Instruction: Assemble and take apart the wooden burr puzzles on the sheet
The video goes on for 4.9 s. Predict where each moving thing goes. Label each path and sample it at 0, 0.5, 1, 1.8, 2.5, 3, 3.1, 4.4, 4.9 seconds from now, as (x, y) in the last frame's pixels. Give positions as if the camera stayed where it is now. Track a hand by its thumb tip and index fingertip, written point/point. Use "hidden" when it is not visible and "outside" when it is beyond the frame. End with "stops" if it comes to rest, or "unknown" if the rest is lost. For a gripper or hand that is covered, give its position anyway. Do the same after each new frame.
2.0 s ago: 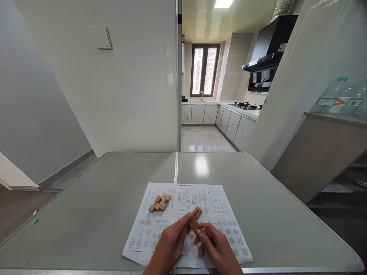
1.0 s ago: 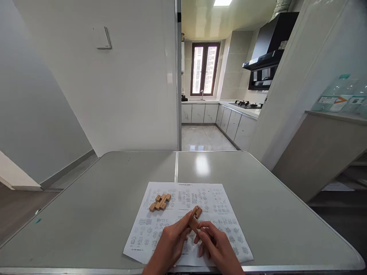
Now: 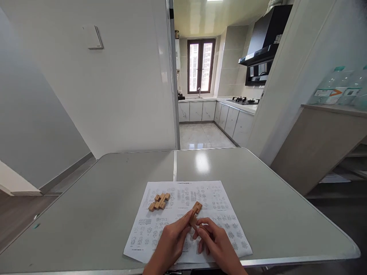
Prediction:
dark wooden flat-slat cross puzzle: (195, 214) (194, 214) (194, 214) (194, 213) (189, 216) (188, 217) (188, 218) (200, 231) (199, 234)
left hand: (189, 228)/(193, 210) (191, 231)/(197, 213) (193, 234)/(199, 212) (189, 231)/(195, 212) (179, 222)/(182, 203) (178, 221)/(182, 209) (178, 220)/(181, 211) (191, 234)/(194, 214) (192, 237)/(198, 218)
right hand: (199, 227)/(194, 227) (199, 228)/(194, 228) (199, 228)/(194, 228) (197, 229)/(192, 225) (196, 236)/(191, 221) (204, 225)/(204, 216) (203, 225)/(203, 217) (212, 222)/(206, 230) (211, 225)/(202, 229)

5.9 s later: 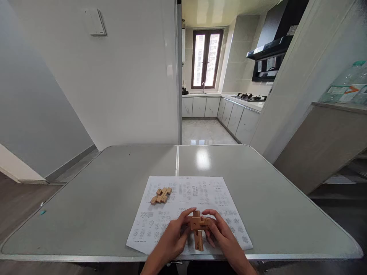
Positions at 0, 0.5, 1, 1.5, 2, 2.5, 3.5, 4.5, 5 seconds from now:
dark wooden flat-slat cross puzzle: (198, 226) (199, 224) (198, 224) (200, 225) (199, 225) (198, 226) (200, 216) (226, 184) (219, 185)
left hand: (193, 228)/(197, 209) (194, 241)/(197, 208) (204, 256)/(197, 207) (204, 250)/(197, 207) (194, 228)/(197, 209) (194, 236)/(198, 208) (198, 232)/(190, 202) (191, 228)/(193, 212) (190, 226)/(192, 211)
right hand: (209, 218)/(202, 216) (210, 217)/(204, 220) (209, 218)/(203, 221) (209, 216)/(204, 220) (208, 218)/(203, 222) (206, 218)/(202, 223) (210, 215)/(208, 215) (228, 182)/(227, 185) (218, 187)/(219, 184)

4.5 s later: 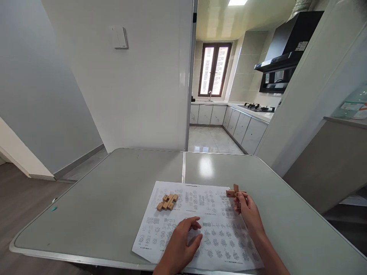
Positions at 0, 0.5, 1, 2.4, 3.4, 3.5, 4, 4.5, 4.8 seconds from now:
light wooden notched-block burr puzzle: (167, 202) (167, 202) (167, 202) (167, 202) (197, 216) (201, 218) (206, 223) stops
left hand: (199, 237)/(201, 221) (198, 235)/(200, 219) (199, 232)/(200, 218) (185, 216)/(186, 208) (199, 220)/(190, 201) (202, 223)/(194, 203) (210, 229)/(202, 208) (194, 227)/(196, 222) (195, 221)/(193, 221)
right hand: (238, 192)/(236, 196) (227, 196)/(228, 194) (215, 229)/(211, 226) (218, 227)/(214, 230) (220, 226)/(215, 226) (220, 226)/(217, 223) (219, 233)/(214, 217) (218, 232)/(213, 223) (218, 229)/(215, 222)

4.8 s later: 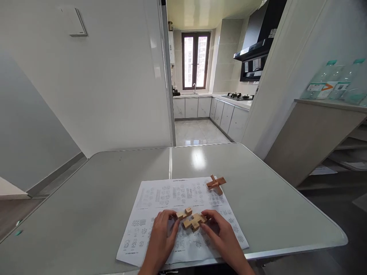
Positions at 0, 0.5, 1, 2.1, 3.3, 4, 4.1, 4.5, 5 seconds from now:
light wooden notched-block burr puzzle: (192, 219) (191, 215) (183, 214) (171, 220) (179, 227) (176, 234) (176, 235) (178, 237) (174, 232)
left hand: (180, 220)/(179, 219) (174, 218)/(175, 214) (175, 222)/(175, 218) (169, 216)/(164, 212) (172, 218)/(173, 212) (169, 219)/(175, 214) (169, 221)/(176, 215) (173, 221)/(176, 214) (169, 216)/(170, 215)
right hand: (203, 223)/(201, 216) (205, 218)/(203, 211) (186, 224)/(185, 218) (185, 235)/(182, 230) (192, 220)/(188, 224) (183, 232)/(180, 236) (183, 234)/(178, 240) (184, 232)/(176, 245) (178, 236)/(177, 216)

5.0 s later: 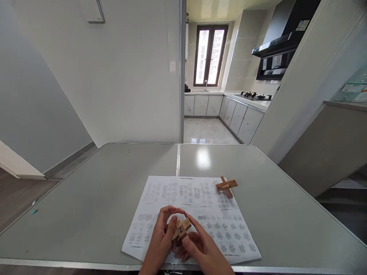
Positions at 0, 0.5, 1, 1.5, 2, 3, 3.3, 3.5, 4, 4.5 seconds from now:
light wooden notched-block burr puzzle: (181, 230) (184, 224) (184, 227) (185, 226) (186, 227) (230, 202) stops
left hand: (177, 214)/(177, 212) (186, 230)/(187, 214) (191, 236)/(191, 215) (191, 243)/(185, 209) (194, 241)/(188, 214) (187, 230)/(187, 214) (188, 227)/(189, 218) (188, 226)/(189, 218) stops
right hand: (185, 235)/(184, 213) (190, 229)/(186, 215) (190, 223)/(185, 223) (188, 222)/(189, 231) (191, 224)/(197, 237) (237, 202)/(238, 218) (235, 203)/(241, 222) (236, 204)/(242, 225) (229, 222)/(237, 240) (229, 221)/(236, 238)

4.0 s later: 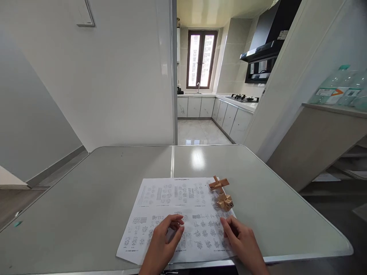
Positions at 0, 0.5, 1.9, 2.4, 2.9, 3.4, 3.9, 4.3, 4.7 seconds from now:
left hand: (183, 226)/(184, 220) (182, 227)/(184, 222) (183, 234)/(185, 229) (183, 233)/(185, 228) (184, 234)/(186, 229) (184, 234)/(186, 228) (184, 233)/(187, 228) (178, 215)/(181, 208) (168, 187)/(168, 177)

